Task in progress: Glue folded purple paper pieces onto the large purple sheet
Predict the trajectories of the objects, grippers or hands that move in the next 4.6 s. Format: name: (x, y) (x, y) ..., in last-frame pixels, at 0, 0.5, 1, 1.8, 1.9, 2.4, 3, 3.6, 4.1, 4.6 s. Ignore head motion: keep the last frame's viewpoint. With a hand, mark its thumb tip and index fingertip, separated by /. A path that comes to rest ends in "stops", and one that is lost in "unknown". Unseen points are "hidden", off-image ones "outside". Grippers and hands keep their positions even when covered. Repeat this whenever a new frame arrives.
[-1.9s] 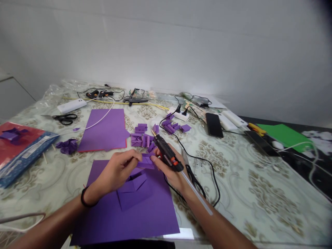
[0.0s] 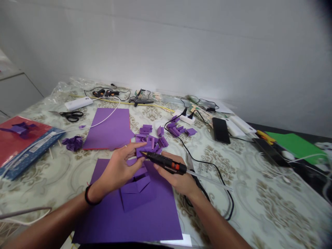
black hot glue gun with orange trigger: (167, 163) (168, 162) (169, 160) (169, 159) (167, 159) (166, 157) (174, 150) (172, 152) (170, 156) (171, 158)
small folded purple paper piece: (141, 152) (140, 151) (140, 150) (140, 151) (140, 151) (142, 151) (151, 161) (152, 162) stops
left hand: (144, 158)/(148, 144) (142, 157)/(146, 143) (141, 155)/(145, 142) (139, 155)/(146, 144) (139, 155)/(147, 144) (141, 156)/(147, 144) (150, 167)/(157, 154) (150, 164)/(153, 167) (148, 162)/(150, 164) (150, 162)/(150, 163)
right hand: (154, 163)/(162, 172) (156, 161)/(165, 171) (158, 160)/(164, 169) (159, 159)/(164, 166) (159, 159)/(165, 167) (160, 156)/(167, 164) (162, 152)/(158, 157) (156, 159)/(161, 159) (152, 163)/(158, 162) (152, 162)/(161, 163)

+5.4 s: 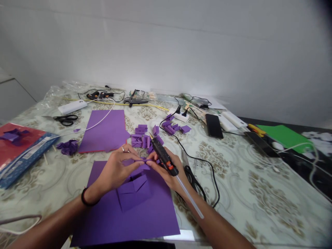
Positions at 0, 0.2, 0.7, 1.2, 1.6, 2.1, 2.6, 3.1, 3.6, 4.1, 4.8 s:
black hot glue gun with orange trigger: (164, 156) (181, 146) (173, 144) (171, 144) (168, 148) (162, 151) (163, 150) (166, 149) (177, 142) (188, 133) (187, 135)
small folded purple paper piece: (145, 163) (142, 162) (135, 150) (139, 158) (145, 164) (145, 162) (145, 159) (146, 158) (158, 144) (171, 137) (168, 142)
left hand: (143, 161)/(144, 162) (141, 158)/(142, 161) (133, 149)/(131, 153) (138, 155)/(139, 155) (144, 166)/(145, 159) (143, 163)/(142, 161) (140, 161)/(143, 159) (142, 160)/(141, 162) (137, 161)/(138, 153) (130, 172)/(135, 166) (131, 138)/(132, 139)
right hand: (147, 162)/(155, 162) (165, 145)/(164, 149) (164, 144)/(168, 155) (163, 145)/(166, 155) (154, 153)/(159, 160) (149, 163)/(153, 161) (150, 162)/(153, 159) (151, 155)/(156, 157) (161, 146)/(166, 147) (174, 136)/(180, 138) (177, 135)/(176, 144)

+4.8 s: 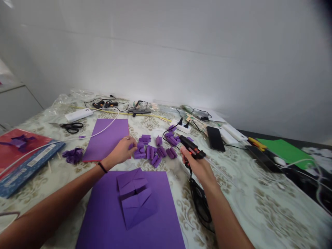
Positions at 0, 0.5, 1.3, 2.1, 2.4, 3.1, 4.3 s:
black hot glue gun with orange trigger: (191, 147) (172, 158) (156, 169) (162, 180) (161, 182) (159, 180) (166, 177)
small folded purple paper piece: (140, 150) (135, 162) (129, 173) (137, 181) (138, 183) stops
left hand: (136, 148)/(136, 149) (133, 164)/(132, 156) (128, 177)/(131, 180) (131, 195)/(141, 193) (131, 196)/(141, 194) (129, 196)/(143, 193) (130, 194)/(142, 191)
right hand: (182, 147)/(181, 156) (161, 159)/(158, 162) (147, 170)/(144, 177) (154, 184)/(157, 176) (153, 185)/(157, 178) (150, 182)/(153, 188) (156, 180)/(158, 183)

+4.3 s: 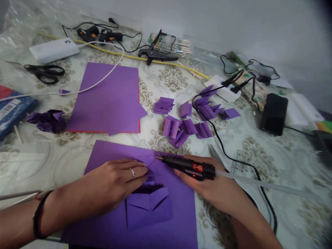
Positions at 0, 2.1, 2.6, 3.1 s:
black hot glue gun with orange trigger: (189, 167) (184, 189) (187, 189) (194, 186)
small folded purple paper piece: (146, 176) hidden hidden (139, 179)
right hand: (173, 168)/(174, 171) (171, 191)/(189, 200) (176, 189)/(193, 200) (184, 187)/(197, 198)

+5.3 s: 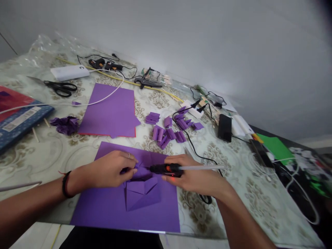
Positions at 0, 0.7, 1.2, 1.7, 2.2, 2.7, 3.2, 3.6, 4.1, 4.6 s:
black hot glue gun with orange trigger: (166, 169) (243, 164) (224, 164) stops
small folded purple paper piece: hidden (133, 150) (140, 146) (152, 152) (152, 158) (152, 158) (150, 158) stops
right hand: (163, 176)/(168, 174) (233, 163)/(234, 168) (218, 159)/(218, 160) (160, 161)/(157, 152) (157, 159)/(156, 149) (157, 161)/(155, 151) (156, 161)/(154, 151) (155, 162)/(153, 152) stops

